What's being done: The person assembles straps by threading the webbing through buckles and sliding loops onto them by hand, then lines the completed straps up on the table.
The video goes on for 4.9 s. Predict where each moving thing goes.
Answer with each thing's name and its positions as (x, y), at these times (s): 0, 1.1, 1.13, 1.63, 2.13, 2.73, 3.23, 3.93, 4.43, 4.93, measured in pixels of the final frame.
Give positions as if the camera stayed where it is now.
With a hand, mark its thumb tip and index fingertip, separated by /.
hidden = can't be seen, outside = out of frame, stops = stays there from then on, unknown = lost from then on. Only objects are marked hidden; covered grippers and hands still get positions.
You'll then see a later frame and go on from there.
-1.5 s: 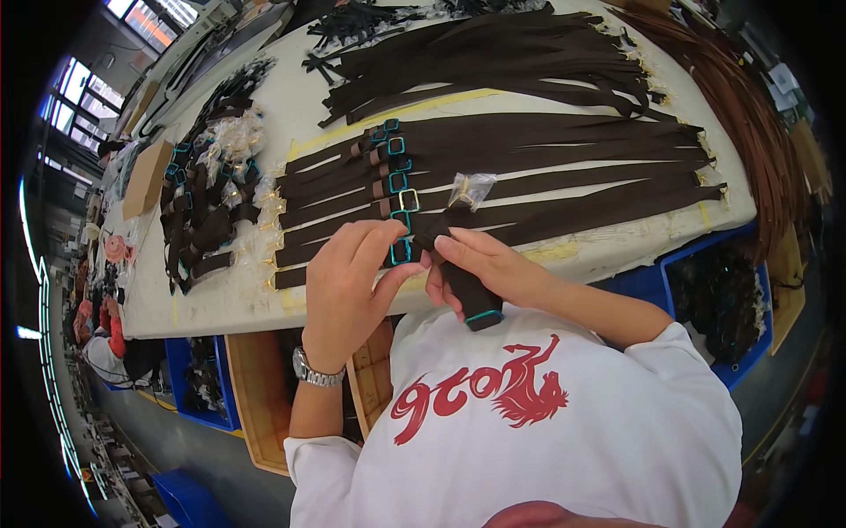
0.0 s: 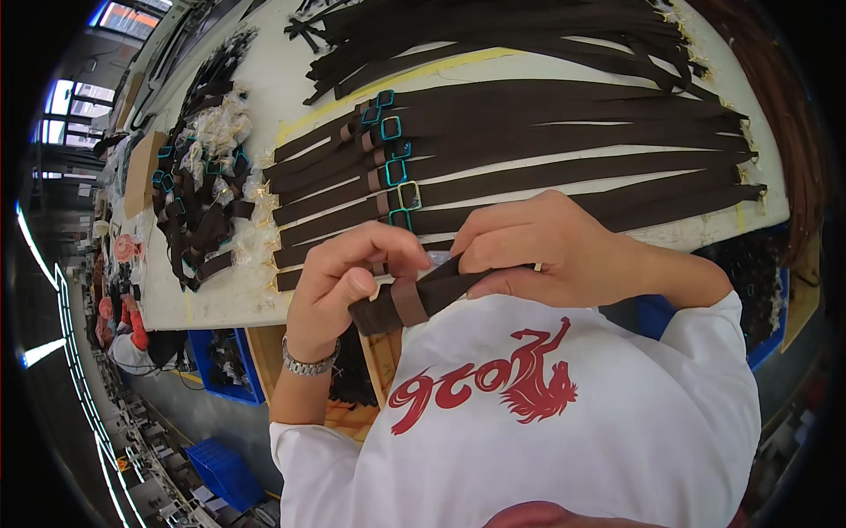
brown webbing strap with teal buckle: (436, 288) (438, 307) (437, 307) (472, 320) (503, 356) (574, 345) (495, 309) (465, 162) (473, 147) (469, 136)
left hand: (353, 282)/(401, 268) (416, 329)/(413, 272) (412, 329)/(411, 274) (448, 385)/(442, 297) (447, 383)/(440, 332) (486, 355)/(491, 321) (463, 331)/(447, 309) (281, 229)/(272, 239) (304, 190)/(283, 195) (315, 193)/(311, 186)
right hand: (481, 290)/(482, 266) (444, 332)/(429, 288) (438, 323)/(422, 274) (442, 335)/(487, 359) (538, 341)/(579, 349) (636, 324)/(630, 301) (506, 330)/(494, 300) (620, 132)/(641, 147) (727, 114)/(738, 116) (545, 23)/(545, 12)

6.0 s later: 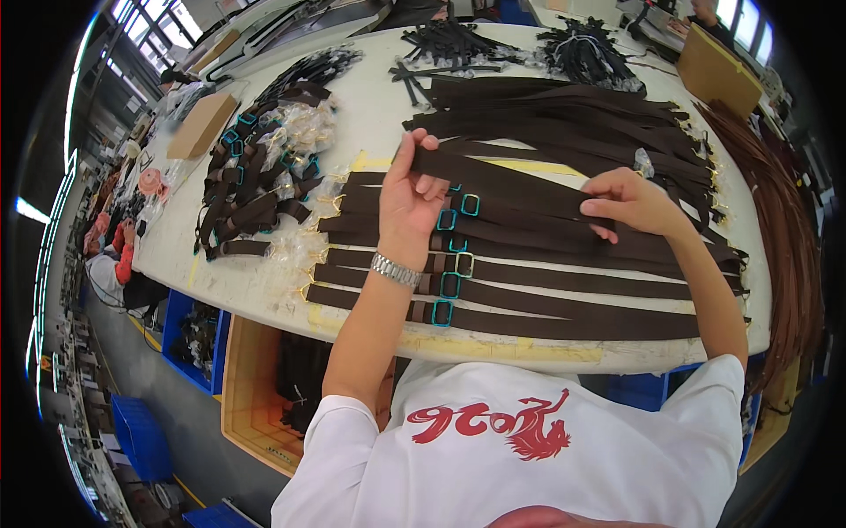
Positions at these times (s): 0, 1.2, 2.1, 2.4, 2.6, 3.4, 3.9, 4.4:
long brown webbing strap: (529, 189) (617, 285) (532, 284) (523, 296) (520, 311) (624, 286) (619, 289) (598, 294)
short brown strap with teal buckle and clasp: hidden (243, 218) (356, 185) (411, 211) (419, 225) (436, 270) (424, 278) (431, 291)
left hand: (396, 139)/(422, 132) (257, 208)/(251, 192) (336, 172)/(353, 168) (404, 186)/(424, 160) (378, 151)/(390, 112) (354, 261)/(355, 235) (470, 328)/(491, 279) (472, 348)/(481, 293)
right hand: (587, 207)/(592, 219) (549, 261)/(547, 291) (476, 210)/(452, 244) (491, 199)/(456, 225) (460, 228)/(427, 251) (478, 293)/(478, 292) (497, 319)/(497, 323) (506, 326)/(499, 362)

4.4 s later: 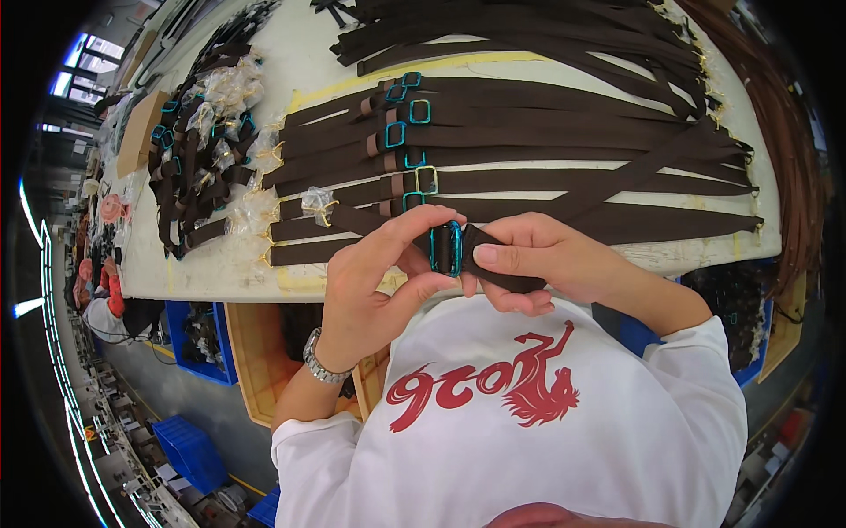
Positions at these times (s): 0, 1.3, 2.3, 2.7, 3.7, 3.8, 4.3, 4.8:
long brown webbing strap: (595, 193) (533, 219) (533, 227) (531, 227) (533, 225) (530, 227) (566, 204) (596, 197)
short brown strap with teal buckle and clasp: (377, 224) (396, 275) (402, 290) (395, 289) (370, 274) (368, 279) (463, 263) (459, 235)
left hand: (447, 281)/(440, 213) (476, 339)/(469, 282) (475, 362)/(475, 310) (466, 359)/(475, 309) (452, 341)/(471, 289) (453, 343)/(472, 293) (458, 286)/(487, 225) (461, 282)/(423, 261)
right hand: (479, 251)/(481, 295) (486, 299)/(489, 328) (488, 331)/(500, 357) (487, 328)/(496, 353) (481, 321)/(483, 348) (480, 320)/(485, 348) (478, 264)/(477, 288) (480, 262)/(492, 283)

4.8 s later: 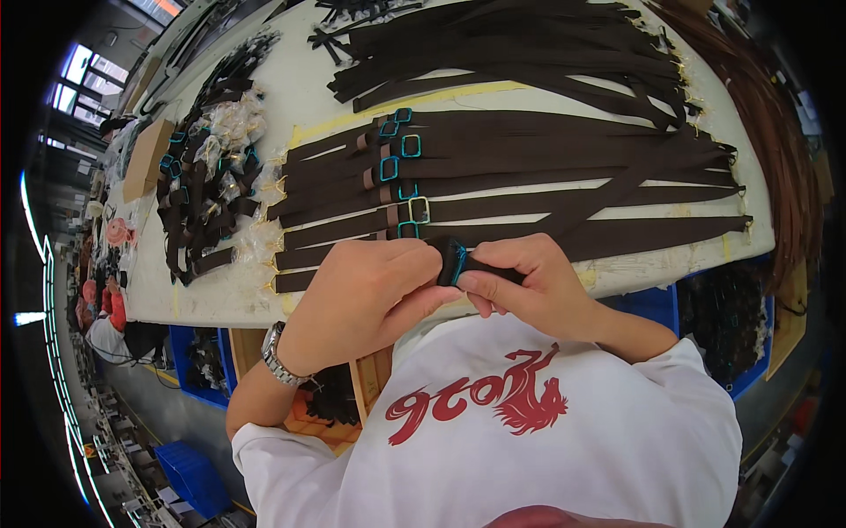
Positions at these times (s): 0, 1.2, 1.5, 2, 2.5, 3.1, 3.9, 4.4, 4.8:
long brown webbing strap: (571, 215) (517, 247) (513, 245) (549, 227) (547, 229) (487, 151) (550, 271) (570, 252) (567, 263)
short brown strap with teal buckle and clasp: (447, 259) (411, 302) (405, 290) (384, 271) (417, 302) (491, 129) (501, 274) (485, 298) (489, 314)
left hand: (450, 301)/(415, 283) (469, 363)/(448, 355) (459, 346)/(438, 338) (458, 338)/(428, 342) (443, 327)/(423, 342) (461, 193)/(461, 163) (414, 274)/(414, 281) (430, 305)/(429, 317) (428, 322)/(431, 339)
right hand: (466, 283)/(479, 301) (485, 352)/(480, 337) (477, 340)/(472, 330) (467, 317)/(449, 286) (470, 340)/(459, 316) (503, 158)/(498, 103) (486, 294)/(456, 284) (467, 316)/(448, 308) (467, 329)/(449, 321)

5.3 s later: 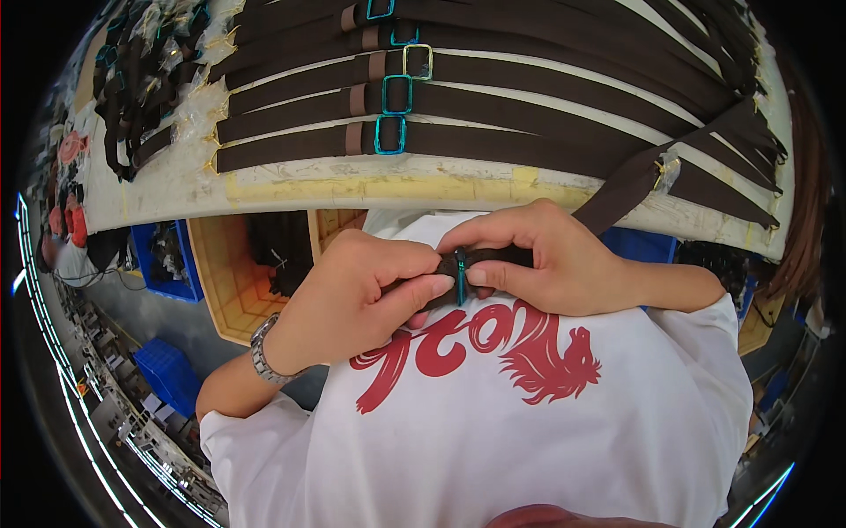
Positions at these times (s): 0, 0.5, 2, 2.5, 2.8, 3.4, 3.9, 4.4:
long brown webbing strap: (605, 205) (611, 198) (614, 185) (617, 182) (618, 178) (618, 174) (632, 173) (674, 136)
short brown strap with teal buckle and clasp: (502, 259) (505, 236) (515, 254) (519, 256) (520, 255) (514, 249) (516, 257) (525, 182)
left hand: (438, 282)/(425, 299) (435, 243)/(429, 267) (446, 276)/(448, 282) (458, 276)/(460, 283) (448, 271)/(458, 280) (440, 264)/(453, 258) (486, 261)/(489, 227) (397, 142)/(405, 176)
right hand: (476, 274)/(443, 257) (478, 266)/(446, 187) (478, 306)/(457, 238) (488, 304)/(468, 238) (485, 304)/(465, 240) (484, 290)/(466, 235) (481, 332)/(460, 281) (513, 234)/(482, 174)

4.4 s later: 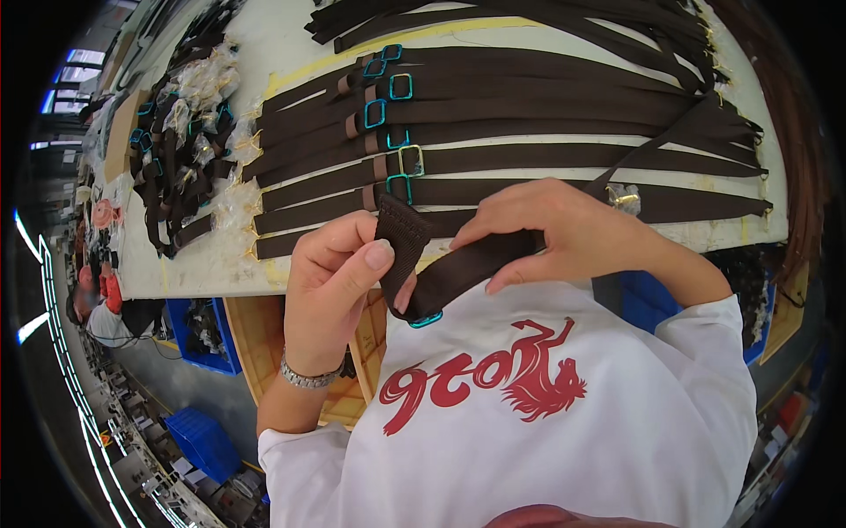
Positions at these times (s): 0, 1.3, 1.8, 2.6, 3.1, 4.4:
long brown webbing strap: (608, 178) (485, 229) (512, 192) (445, 218) (488, 236) (571, 180)
short brown strap with teal buckle and clasp: (500, 251) (480, 116) (559, 150) (491, 131) (488, 161) (487, 162)
left hand: (390, 243)/(403, 263) (476, 241)/(476, 235) (510, 286)/(501, 270) (418, 211)/(442, 206) (457, 225)/(465, 227) (473, 215)/(470, 216)
right hand: (496, 294)/(466, 251) (543, 119)/(526, 99) (580, 153)/(518, 76) (482, 124)/(451, 105) (453, 186)/(445, 194) (473, 164)/(459, 204)

